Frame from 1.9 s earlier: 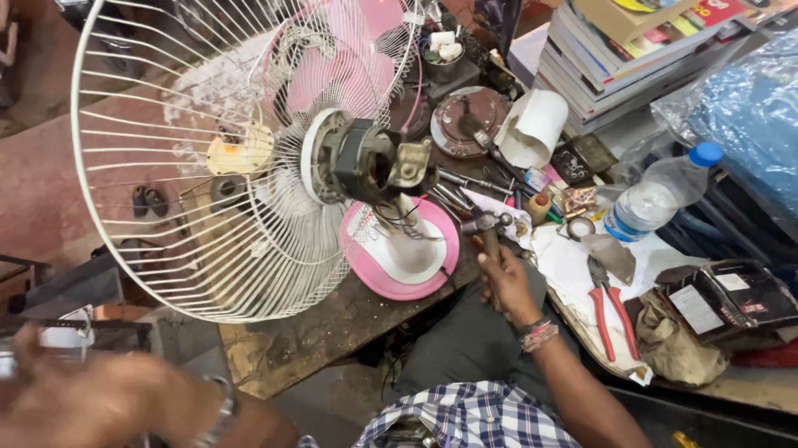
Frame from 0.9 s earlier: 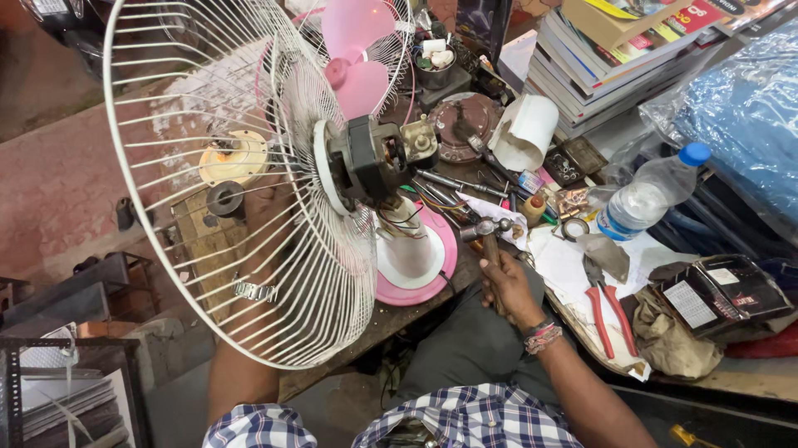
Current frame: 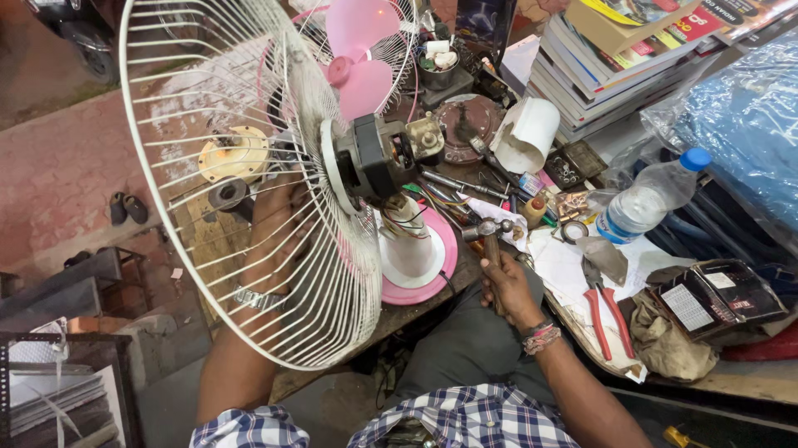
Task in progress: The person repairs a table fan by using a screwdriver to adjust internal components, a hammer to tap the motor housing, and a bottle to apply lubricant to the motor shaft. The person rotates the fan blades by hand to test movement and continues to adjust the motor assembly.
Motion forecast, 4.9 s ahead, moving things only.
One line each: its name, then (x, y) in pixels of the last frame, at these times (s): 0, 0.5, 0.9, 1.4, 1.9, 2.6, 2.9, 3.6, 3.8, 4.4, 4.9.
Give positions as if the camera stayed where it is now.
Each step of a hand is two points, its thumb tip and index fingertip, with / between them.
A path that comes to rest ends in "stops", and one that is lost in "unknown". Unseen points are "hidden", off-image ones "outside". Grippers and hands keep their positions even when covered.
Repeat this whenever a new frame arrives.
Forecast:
ball-peen hammer with wooden handle: (491, 248) (489, 250) (492, 251) (493, 252) (495, 251) (493, 252) (494, 251) (503, 239) (524, 209) (432, 160) (430, 170)
left hand: (294, 172)/(305, 183) (308, 184)/(318, 187) (307, 195)/(312, 184) (308, 199)/(306, 190) (315, 207)/(315, 197) (313, 185)/(310, 194) (304, 192)/(311, 191) (295, 177)/(300, 204) (296, 178)/(304, 193) stops
right hand: (484, 262)/(482, 258) (483, 264)/(481, 259) (484, 266)/(481, 260) (485, 266)/(485, 262) (485, 266)/(486, 266) (488, 266)/(485, 264) (487, 266)/(485, 261) (489, 256)/(495, 241) (507, 237)/(533, 197) (439, 213)/(448, 129) (450, 229)/(452, 163)

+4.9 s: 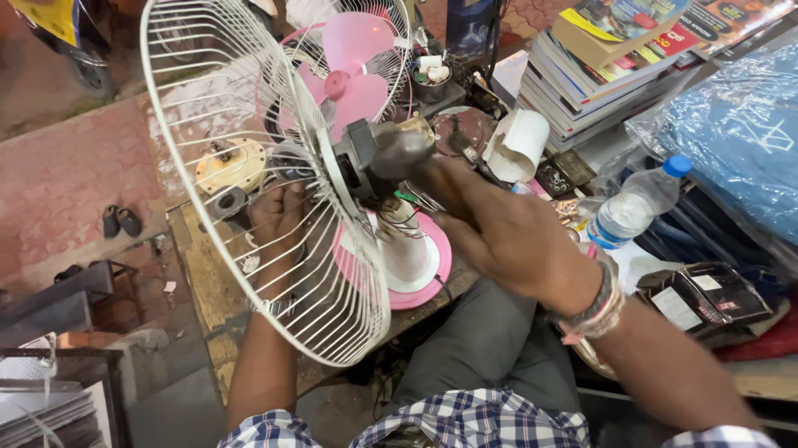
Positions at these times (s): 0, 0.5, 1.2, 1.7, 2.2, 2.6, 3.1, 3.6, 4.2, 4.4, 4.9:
ball-peen hammer with wooden handle: (430, 172) (478, 271) (474, 274) (488, 214) (380, 147) (454, 143) (475, 124) (457, 137) (466, 142) (497, 163) (562, 263)
left hand: (295, 182)/(305, 190) (301, 192)/(303, 187) (296, 178)/(310, 184) (299, 177)/(313, 183) (298, 179)/(308, 184) (296, 175)/(309, 186) (307, 185)/(311, 183) (291, 170)/(304, 163) (286, 171)/(304, 162) (295, 175)/(305, 174) (291, 178)/(300, 198)
right hand: (449, 229)/(451, 164) (471, 293)/(482, 266) (468, 297)/(478, 269) (484, 247)/(509, 191) (403, 192)/(381, 121) (464, 201)/(468, 112) (467, 183)/(499, 98) (455, 186)/(473, 105) (466, 193)/(483, 117) (493, 209)/(515, 142) (556, 286)/(569, 247)

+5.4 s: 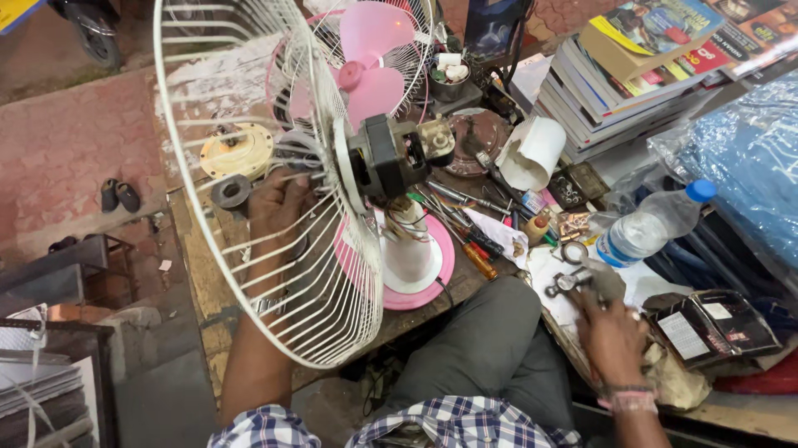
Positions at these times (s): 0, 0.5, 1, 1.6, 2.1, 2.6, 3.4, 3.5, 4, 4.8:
left hand: (303, 176)/(308, 191) (310, 177)/(318, 183) (312, 167)/(328, 173) (314, 180)/(315, 173) (313, 174)/(324, 187) (314, 178)/(321, 183) (314, 174)/(321, 179) (313, 176)/(320, 181) (314, 163)/(321, 158) (317, 179)/(321, 163)
right hand: (575, 317)/(583, 281) (418, 189)/(430, 97) (420, 187)/(429, 116) (419, 188)/(430, 117) (421, 190)/(430, 118) (418, 189)/(431, 114) (419, 190)/(432, 114) (422, 190)/(435, 113) (484, 175)/(509, 121) (532, 240)/(552, 228)

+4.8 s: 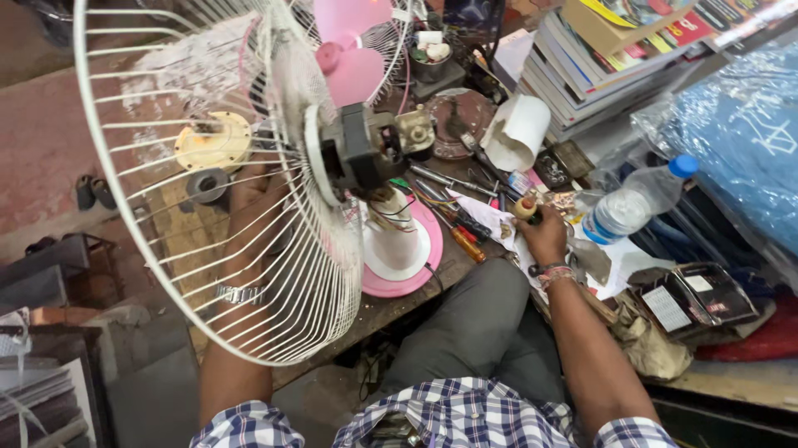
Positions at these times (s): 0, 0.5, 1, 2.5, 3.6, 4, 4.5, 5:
beige oil bottle with red nozzle cap: (526, 210) (535, 90) (394, 108) (372, 113) (474, 95) (464, 102) (472, 110) (491, 112)
left hand: (289, 169)/(294, 151) (281, 165)/(291, 176) (281, 166)/(289, 176) (274, 164)/(289, 169) (268, 158)/(286, 162) (279, 161)/(292, 168) (278, 174)/(282, 186) (288, 174)/(300, 188)
right hand: (515, 221)/(534, 208) (533, 117)/(591, 55) (401, 136)/(371, 57) (367, 140)/(343, 75) (464, 121)/(518, 41) (455, 127)/(507, 49) (469, 129)/(524, 69) (492, 126)/(539, 79)

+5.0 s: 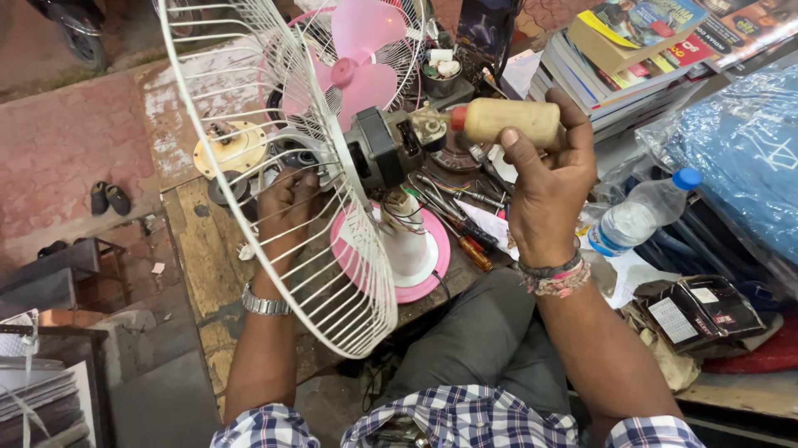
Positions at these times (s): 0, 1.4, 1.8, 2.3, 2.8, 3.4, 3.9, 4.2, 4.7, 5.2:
beige oil bottle with red nozzle cap: (507, 122) (525, 120) (493, 127) (459, 134) (440, 148) (465, 131) (401, 132) (390, 138) (374, 147) (370, 149)
left hand: (312, 176)/(321, 190) (305, 176)/(313, 190) (299, 167)/(305, 197) (306, 167)/(310, 197) (302, 187)/(305, 192) (292, 170)/(299, 201) (307, 180)/(310, 181) stops
right hand: (508, 134)/(553, 92) (524, 137)/(572, 95) (482, 146)/(541, 97) (442, 156)/(483, 98) (432, 167)/(454, 115) (451, 154)/(507, 95) (393, 157)/(421, 87) (384, 165)/(399, 95) (374, 171)/(377, 106) (370, 173)/(368, 109)

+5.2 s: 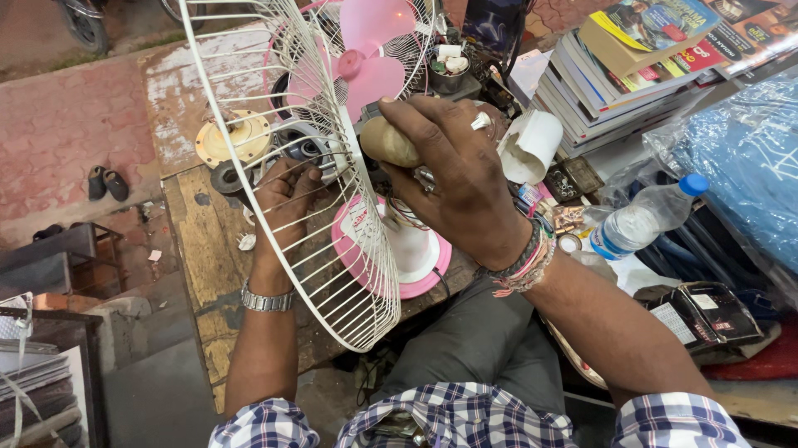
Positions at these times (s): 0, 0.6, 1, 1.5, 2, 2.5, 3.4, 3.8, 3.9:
table fan with white wire guard and pink base: (350, 158) (343, 161) (340, 154) (312, 138) (319, 173) (315, 162) (338, 159) (345, 156) (346, 157)
beige oil bottle with red nozzle cap: (389, 142) (531, 138) (582, 196) (609, 189) (546, 231) (544, 219) (544, 219) hidden hidden
left hand: (317, 170)/(317, 175) (303, 162)/(305, 194) (307, 166)/(314, 174) (309, 190)/(314, 200) (307, 188)/(313, 192) (311, 168)/(320, 166) (307, 170)/(311, 165) (313, 165)/(320, 154) (315, 163)/(322, 151)
right hand: (383, 166)/(387, 101) (543, 154)/(566, 116) (598, 212)/(585, 194) (619, 210)/(601, 190) (533, 237)/(560, 226) (540, 209)/(567, 188) (414, 182)/(440, 94) (412, 181)/(440, 99) (414, 182)/(440, 102)

